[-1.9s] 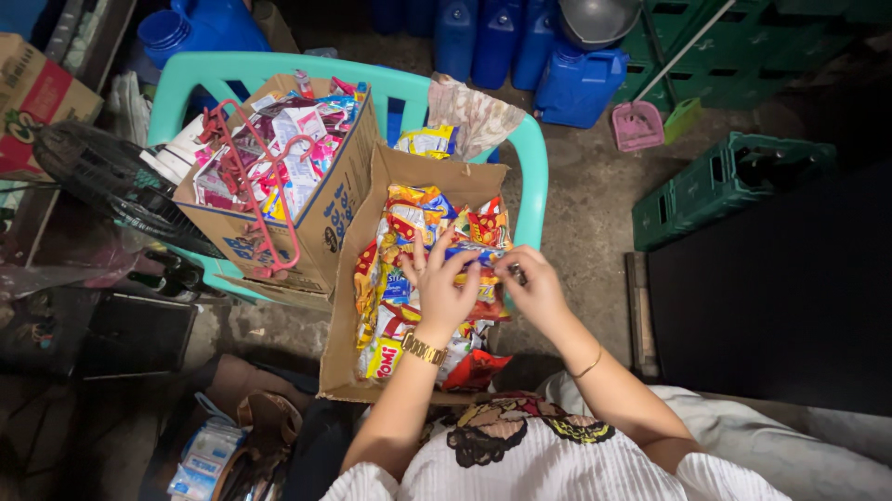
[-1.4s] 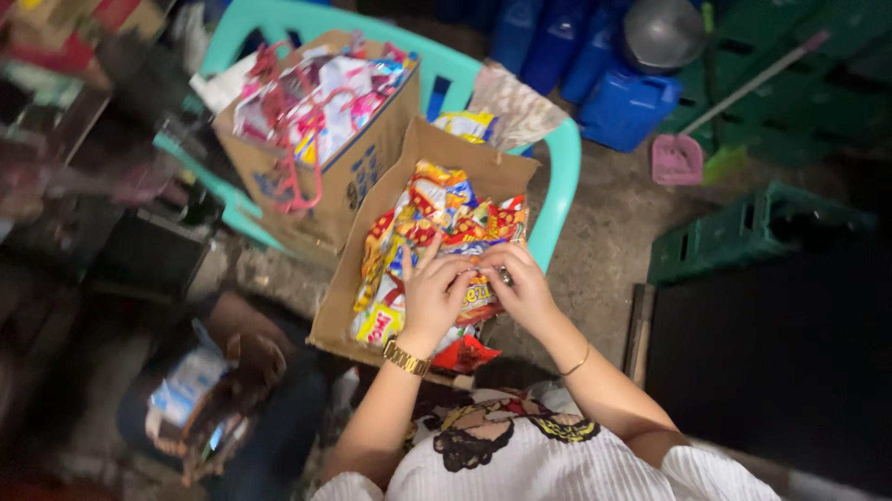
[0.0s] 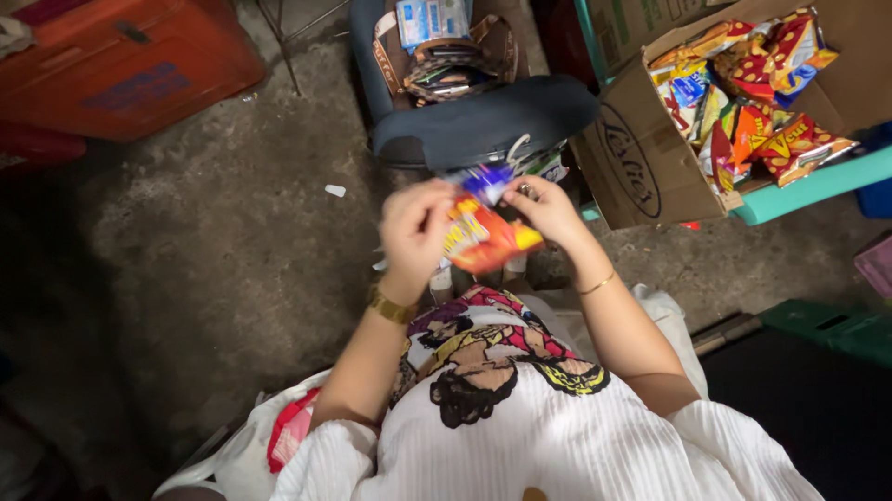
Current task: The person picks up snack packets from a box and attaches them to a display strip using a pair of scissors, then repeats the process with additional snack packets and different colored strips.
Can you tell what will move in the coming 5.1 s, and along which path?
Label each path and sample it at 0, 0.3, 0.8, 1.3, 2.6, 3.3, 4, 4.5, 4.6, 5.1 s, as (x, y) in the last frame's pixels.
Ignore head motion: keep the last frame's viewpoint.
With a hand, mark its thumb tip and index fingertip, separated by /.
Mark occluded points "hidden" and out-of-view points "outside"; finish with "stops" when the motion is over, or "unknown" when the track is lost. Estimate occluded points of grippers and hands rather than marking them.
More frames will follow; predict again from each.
metal hole punch: (525, 192) (537, 196) (476, 226) (470, 226) (468, 227) (492, 229) (621, 263) (716, 225) (740, 212) (804, 162)
blue snack packet: (484, 182) (498, 222) hidden hidden hidden hidden (495, 225) (495, 225) hidden hidden
orange Cheezy packet: (486, 237) (492, 262) (462, 257) (448, 250) (448, 248) (464, 231) (502, 224) stops
white clip hanger with packets: hidden (463, 185) (463, 185) (470, 179) (468, 183) (503, 186) stops
left hand: (444, 202)/(445, 198) (467, 240)/(466, 235) (442, 235)/(439, 233) (429, 229)/(426, 229) (428, 224)/(427, 227) (449, 229)/(434, 213) (597, 253)/(594, 234) (694, 195)/(692, 175) (719, 175)/(720, 155) (766, 95)/(762, 83)
right hand: (508, 197)/(506, 196) (518, 200)/(517, 195) (454, 216)/(448, 199) (450, 213)/(448, 193) (448, 213)/(448, 186) (466, 224)/(467, 205) (657, 228)/(644, 226) (749, 202)/(737, 195) (772, 192)/(761, 182) (847, 138)/(832, 129)

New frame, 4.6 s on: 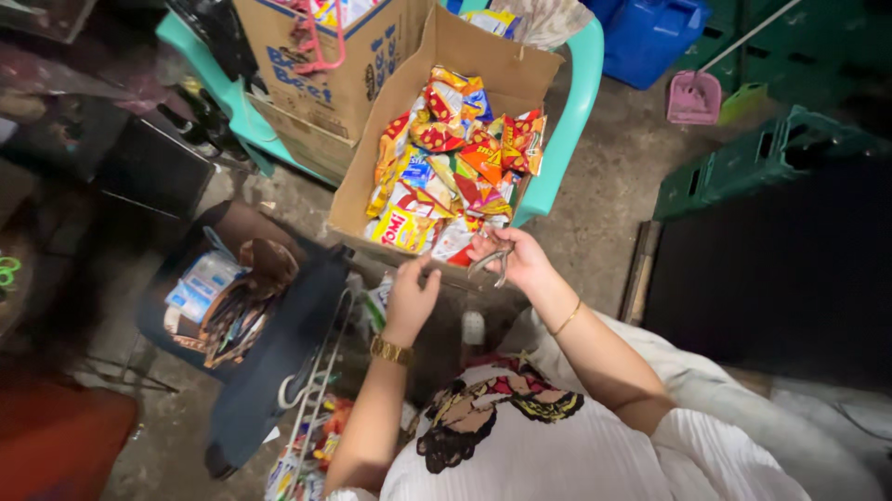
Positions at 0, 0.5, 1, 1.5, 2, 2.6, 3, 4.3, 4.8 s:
metal hole punch: (492, 260) (502, 194) (487, 199) (493, 168) (515, 153) (525, 182) (530, 201) (527, 139) (520, 135)
yellow Pillows packet: hidden hidden hidden (450, 113) (459, 125) (472, 148) (480, 163) (515, 82) (509, 85)
left hand: (435, 274)/(427, 257) (428, 184)/(421, 176) (405, 183)/(402, 180) (451, 126)/(420, 106) (448, 127)/(433, 109) (470, 170)/(470, 181) (462, 168)/(461, 173) (503, 128)/(506, 119) (503, 124)/(506, 116)
right hand: (499, 232)/(487, 230) (514, 157)/(499, 160) (478, 168)/(471, 176) (472, 145)/(468, 144) (494, 149)/(498, 149) (496, 173)/(496, 161) (511, 175)/(509, 178) (529, 137)/(530, 147) (528, 136)/(525, 145)

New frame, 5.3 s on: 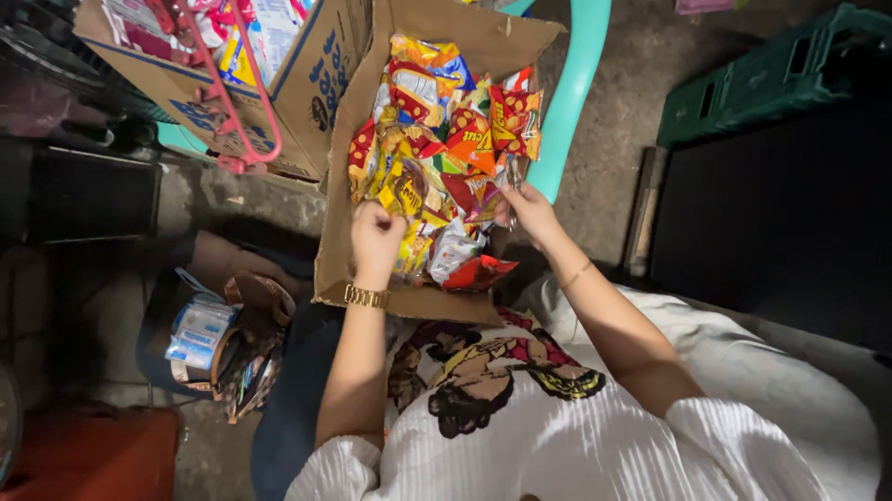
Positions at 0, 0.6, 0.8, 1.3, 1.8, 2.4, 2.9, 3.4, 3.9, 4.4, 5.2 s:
metal hole punch: (511, 188) (438, 240) (437, 236) (435, 233) (442, 221) (454, 202) (398, 310) (324, 365) (318, 380) (321, 373) (327, 370)
yellow Pillows packet: (400, 184) (383, 207) (379, 202) (387, 212) (419, 260) (451, 300) (406, 342) (355, 407) (357, 417) (348, 411) (339, 407)
yellow Tomi packet: (414, 250) (414, 250) (414, 250) (414, 250) (461, 212) (379, 496) outside outside (282, 486) hidden hidden
white clip hanger with packets: hidden hidden hidden hidden hidden (291, 427) (291, 427) (291, 427) (291, 427) (280, 405) (291, 384)
left hand: (399, 216)/(386, 225) (370, 219)/(363, 224) (364, 219)/(360, 222) (354, 213)/(353, 209) (402, 248)/(402, 243) (441, 297)/(439, 290) (383, 352)/(375, 350) (327, 431)/(325, 431) (320, 441)/(318, 439) (318, 426)/(318, 424) (313, 428)/(319, 424)
right hand: (507, 188)/(503, 200) (429, 252)/(432, 226) (424, 249)/(430, 229) (422, 252)/(429, 216) (469, 175)/(464, 173) (436, 216)/(437, 195) (390, 327)/(388, 315) (338, 387)/(329, 381) (319, 398)/(309, 386) (310, 379)/(310, 376) (317, 378)/(313, 370)

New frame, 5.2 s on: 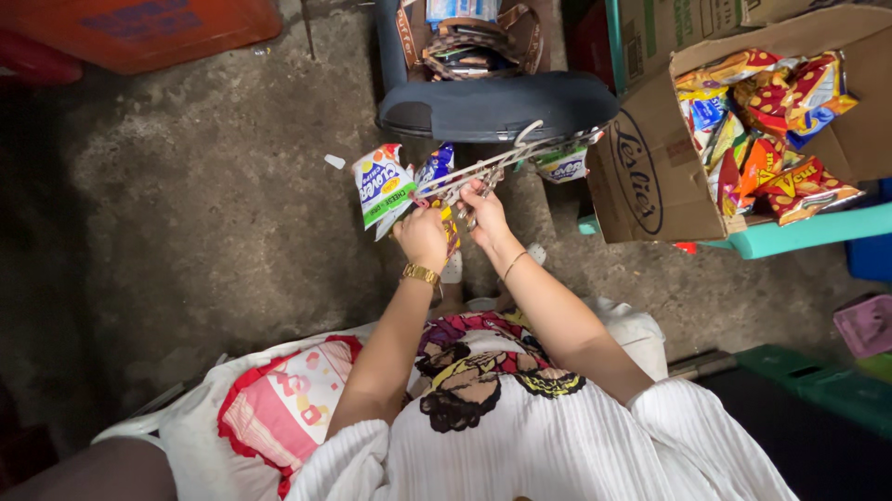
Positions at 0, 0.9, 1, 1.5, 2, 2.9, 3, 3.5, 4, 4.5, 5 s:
metal hole punch: (477, 195) (504, 192) (527, 189) (773, 236) (888, 237) (803, 217) (802, 222) (841, 215) (890, 205) outside outside
yellow Pillows packet: (447, 228) (466, 216) (469, 224) (469, 224) (469, 224) hidden hidden hidden hidden hidden hidden
red-orange Cheezy packet: hidden hidden hidden hidden hidden hidden hidden (827, 171) (862, 151) outside (891, 136)
left hand: (435, 215)/(438, 217) (459, 213)/(451, 207) (484, 216)/(481, 215) (685, 217)/(690, 208) (813, 164)/(817, 155) (695, 190)/(687, 191) (703, 174)/(698, 177) (838, 144)/(858, 139) (856, 150)/(841, 118) (844, 158)/(835, 154) (845, 138)/(841, 140)
right hand: (464, 190)/(468, 182) (490, 203)/(488, 190) (509, 200)/(507, 191) (752, 227)/(745, 209) (880, 222)/(871, 213) (788, 212)/(784, 207) (792, 213)/(786, 209) (818, 196)/(789, 197) (879, 186)/(872, 181) outside outside

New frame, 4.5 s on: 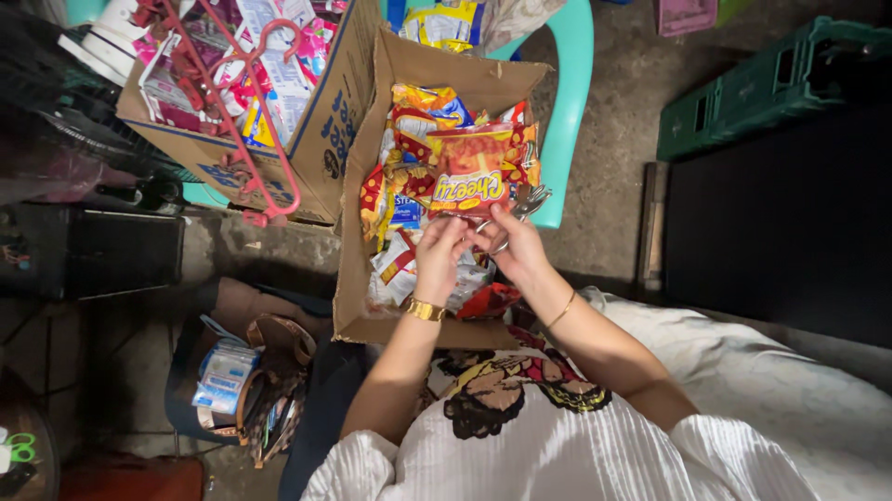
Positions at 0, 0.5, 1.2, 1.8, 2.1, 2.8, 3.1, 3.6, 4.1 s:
metal hole punch: (524, 209) (500, 225) (476, 236) (476, 230) (479, 232) (474, 240) (514, 218) (521, 136) (472, 164)
red-orange Cheezy packet: (470, 173) (457, 190) (440, 178) (452, 180) (453, 179) (451, 189) (430, 202) (441, 201) (447, 195)
orange Vcut packet: (473, 165) (473, 165) (473, 165) (473, 165) (473, 165) (473, 165) (473, 165) (473, 165) (453, 120)
left hand: (457, 224)/(454, 218) (440, 217)/(440, 221) (425, 212)/(419, 194) (444, 219)/(438, 197) (448, 222)/(443, 200) (440, 218)/(436, 203) (424, 207)/(414, 202) (422, 194)/(418, 195) (426, 194)/(424, 197)
right hand: (496, 206)/(492, 197) (511, 197)/(488, 201) (482, 237)/(470, 238) (482, 235)/(479, 231) (487, 232)/(475, 233) (484, 234)/(470, 243) (518, 205)/(507, 214) (519, 142)/(528, 135) (471, 174)/(469, 161)

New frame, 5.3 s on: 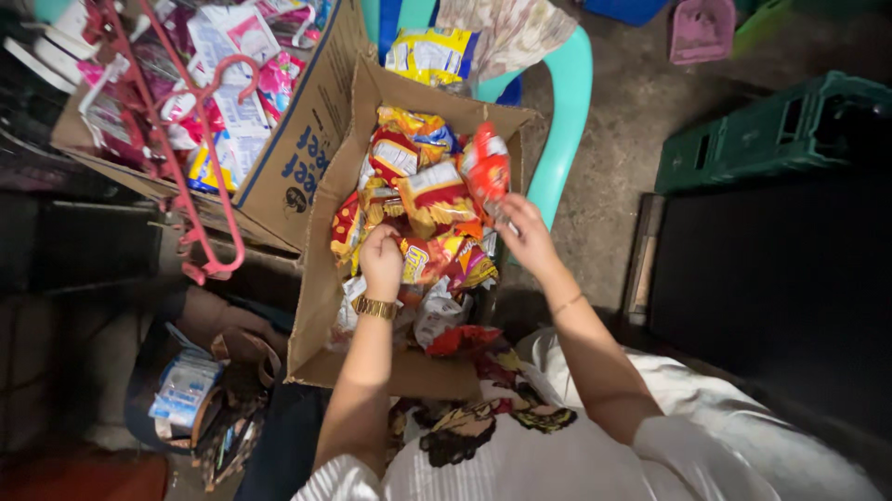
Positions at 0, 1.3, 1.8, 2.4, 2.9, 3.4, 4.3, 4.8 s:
metal hole punch: (505, 220) (456, 278) (479, 235) (438, 270) (443, 273) (442, 284) (462, 305) (457, 373)
red-orange Cheezy packet: (433, 259) (389, 351) (407, 322) (435, 334) (437, 339) (439, 341) (435, 352) (444, 433)
red Moby packet: (485, 167) (450, 317) (392, 229) (408, 211) (415, 213) (413, 222) (413, 268) (418, 396)
left hand: (387, 240)/(396, 237) (419, 304)/(409, 293) (383, 261)/(385, 252) (405, 264)/(399, 243) (409, 267)/(403, 247) (410, 269)/(401, 244) (404, 276)/(405, 280) (385, 393)/(390, 395)
right hand: (499, 227)/(501, 206) (466, 319)/(458, 291) (487, 243)/(480, 255) (448, 281)/(443, 269) (452, 276)/(450, 285) (440, 304)/(443, 279) (465, 305)/(460, 297) (446, 380)/(449, 374)

